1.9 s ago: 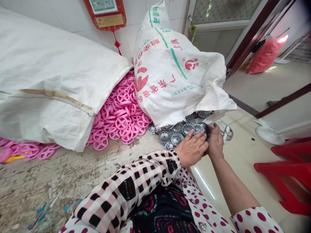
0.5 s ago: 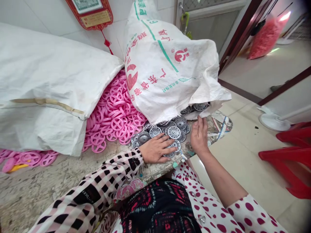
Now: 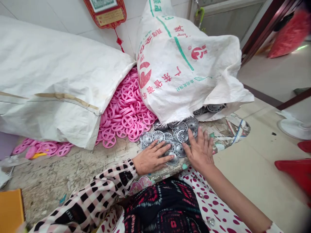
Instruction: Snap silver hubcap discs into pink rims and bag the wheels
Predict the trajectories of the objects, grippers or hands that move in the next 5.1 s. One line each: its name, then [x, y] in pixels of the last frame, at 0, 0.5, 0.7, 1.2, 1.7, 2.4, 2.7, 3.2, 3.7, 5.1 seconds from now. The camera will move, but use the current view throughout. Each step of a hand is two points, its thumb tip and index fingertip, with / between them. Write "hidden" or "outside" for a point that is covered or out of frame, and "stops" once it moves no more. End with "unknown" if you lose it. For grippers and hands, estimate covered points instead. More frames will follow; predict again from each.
bunch of silver hubcap discs: [171, 140] [164, 142] [161, 142] stops
pink wheel rim: hidden hidden hidden [129, 159] [124, 162] [125, 172] [129, 175] stops
silver hubcap disc: hidden hidden hidden [151, 157] [130, 158] [125, 172] [129, 175] stops
pink wheel rim: hidden hidden hidden hidden hidden [126, 144] [126, 144] [131, 146] [120, 153] [122, 161]
silver hubcap disc: hidden hidden hidden hidden hidden hidden [146, 148] [142, 145] [124, 152] [124, 162]
left hand: [165, 166]/[173, 157] [135, 143]/[137, 136] [132, 137]/[132, 135] [133, 165]/[127, 152] [131, 167]/[132, 156] [128, 171]/[132, 166] [132, 176]/[133, 166] [134, 147]/[130, 142] [114, 145]/[124, 146] [118, 156]/[122, 158]
right hand: [183, 143]/[188, 129] [173, 152]/[172, 138] [163, 154]/[158, 143] [152, 151]/[151, 142] [135, 154]/[135, 151] [131, 167]/[130, 163] [148, 150]/[147, 142] [140, 146]/[140, 141] [118, 151]/[124, 145] [124, 162]/[122, 154]

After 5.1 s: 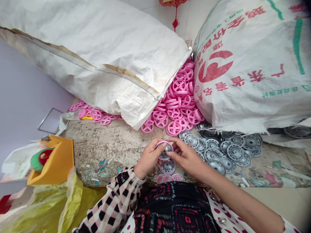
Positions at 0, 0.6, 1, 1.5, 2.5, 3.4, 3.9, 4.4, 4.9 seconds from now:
pink wheel rim: [165, 150] [158, 153] stops
silver hubcap disc: [165, 151] [158, 153] stops
pink wheel rim: hidden hidden [176, 131] [174, 140] [166, 159] [152, 164] stops
silver hubcap disc: hidden [187, 135] [187, 130] [174, 142] [166, 159] [152, 164] stops
pink wheel rim: hidden hidden hidden hidden hidden [180, 124] [179, 136] [159, 141] hidden
silver hubcap disc: hidden hidden hidden hidden hidden [189, 135] [179, 138] [159, 141] hidden
pink wheel rim: hidden hidden hidden hidden hidden hidden hidden [174, 129] [166, 134]
left hand: [166, 143]/[165, 146] [176, 133]/[173, 120] [178, 127]/[176, 127] [177, 138]/[172, 136] [168, 156]/[164, 151] [180, 124]/[179, 122] [183, 136]/[179, 134] [163, 139]/[162, 136] [149, 144]/[152, 133]
right hand: [169, 151]/[167, 142] [194, 139]/[191, 135] [191, 128]/[190, 127] [175, 140]/[175, 135] [178, 157]/[174, 152] [188, 138]/[192, 138] [181, 137]/[183, 131] [174, 137]/[172, 136] [168, 139]/[168, 140]

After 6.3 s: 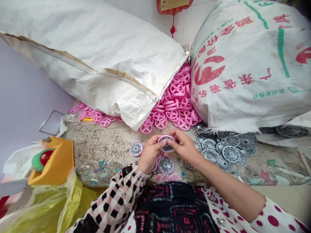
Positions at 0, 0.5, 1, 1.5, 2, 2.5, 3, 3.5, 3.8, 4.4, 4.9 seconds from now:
pink wheel rim: [166, 142] [167, 151] stops
silver hubcap disc: [166, 144] [167, 151] stops
pink wheel rim: hidden hidden hidden [164, 133] [165, 132] [164, 139] [157, 154] [158, 157] stops
silver hubcap disc: hidden [181, 138] [177, 135] [166, 131] [165, 134] [164, 140] [157, 154] [158, 157] stops
pink wheel rim: hidden hidden hidden hidden hidden hidden hidden [160, 120] [161, 123] [167, 137] [171, 140]
silver hubcap disc: hidden hidden hidden hidden hidden hidden hidden hidden [181, 132] [173, 135] [170, 142]
left hand: [168, 141]/[166, 139] [163, 136]/[165, 133] unknown
right hand: [168, 141]/[167, 138] [181, 149]/[178, 143] [179, 137]/[177, 136] [169, 132]/[167, 127] [167, 133]/[165, 126] [166, 138]/[166, 133] [180, 139]/[183, 136] [182, 141]/[180, 138] [182, 131]/[179, 129] [176, 131]/[176, 133] [172, 138]/[170, 134]

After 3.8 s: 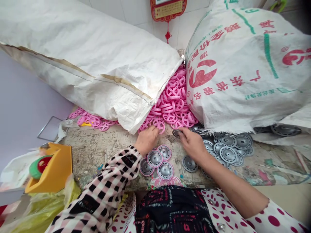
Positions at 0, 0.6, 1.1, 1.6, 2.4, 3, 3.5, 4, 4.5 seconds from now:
pink wheel rim: [158, 126] [162, 140] [165, 144] [161, 146] [136, 166] stops
silver hubcap disc: [178, 134] [168, 139] [165, 146] [161, 147] [136, 166] stops
pink wheel rim: hidden hidden hidden hidden [148, 130] [152, 132] [166, 136] [170, 147] [181, 153]
silver hubcap disc: hidden hidden hidden hidden [183, 142] [178, 145] [167, 138] [170, 149] [181, 153]
left hand: [157, 134]/[158, 135] [165, 141]/[164, 136] [167, 141]/[166, 139] [163, 145]/[162, 141] [144, 136]/[144, 134] [150, 135]/[147, 131] [166, 140]/[163, 134] [170, 147]/[166, 144] [147, 140]/[150, 138]
right hand: [179, 133]/[176, 131] [172, 134]/[173, 135] [168, 141]/[166, 137] [180, 135]/[177, 134] [186, 144]/[181, 141] [182, 144]/[178, 143] [171, 138]/[174, 138] [169, 150]/[170, 144] [180, 147]/[176, 146]

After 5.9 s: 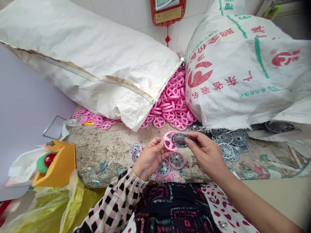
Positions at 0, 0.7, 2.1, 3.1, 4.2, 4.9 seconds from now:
pink wheel rim: [171, 140] [173, 151] [170, 158] stops
silver hubcap disc: [180, 140] [173, 153] [170, 158] stops
pink wheel rim: hidden hidden [172, 134] [176, 143] [184, 146] [183, 143]
silver hubcap disc: hidden hidden hidden [200, 156] [184, 147] [183, 143]
pink wheel rim: hidden hidden hidden [172, 128] [171, 129] [171, 135]
left hand: [167, 141]/[165, 141] [174, 149]/[171, 148] [169, 140]/[168, 132] [178, 142]/[175, 138] [169, 135]/[170, 128] [173, 134]/[171, 130]
right hand: [187, 140]/[183, 138] [176, 150]/[173, 146] [183, 144]/[179, 141] [205, 156]/[205, 152] [189, 144]/[185, 140] [199, 161]/[195, 152]

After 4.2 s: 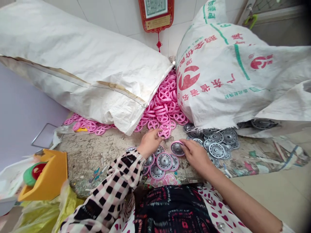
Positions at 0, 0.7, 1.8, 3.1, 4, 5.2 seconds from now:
pink wheel rim: [164, 132] [165, 138] [172, 152] [187, 174] stops
silver hubcap disc: hidden [192, 157] [177, 152] [187, 174] stops
pink wheel rim: hidden hidden [164, 130] [165, 129] [179, 148] [184, 156]
silver hubcap disc: hidden hidden hidden hidden [215, 152] [184, 156]
left hand: [163, 138]/[163, 131] [167, 137]/[165, 133] [174, 155]/[168, 148] [162, 136]/[165, 135] [177, 148]/[172, 148] [187, 160]/[180, 149]
right hand: [183, 146]/[178, 142] [193, 162]/[189, 153] [181, 151]/[177, 143] [185, 159]/[182, 158] [211, 158]/[212, 152] [197, 167]/[191, 153]

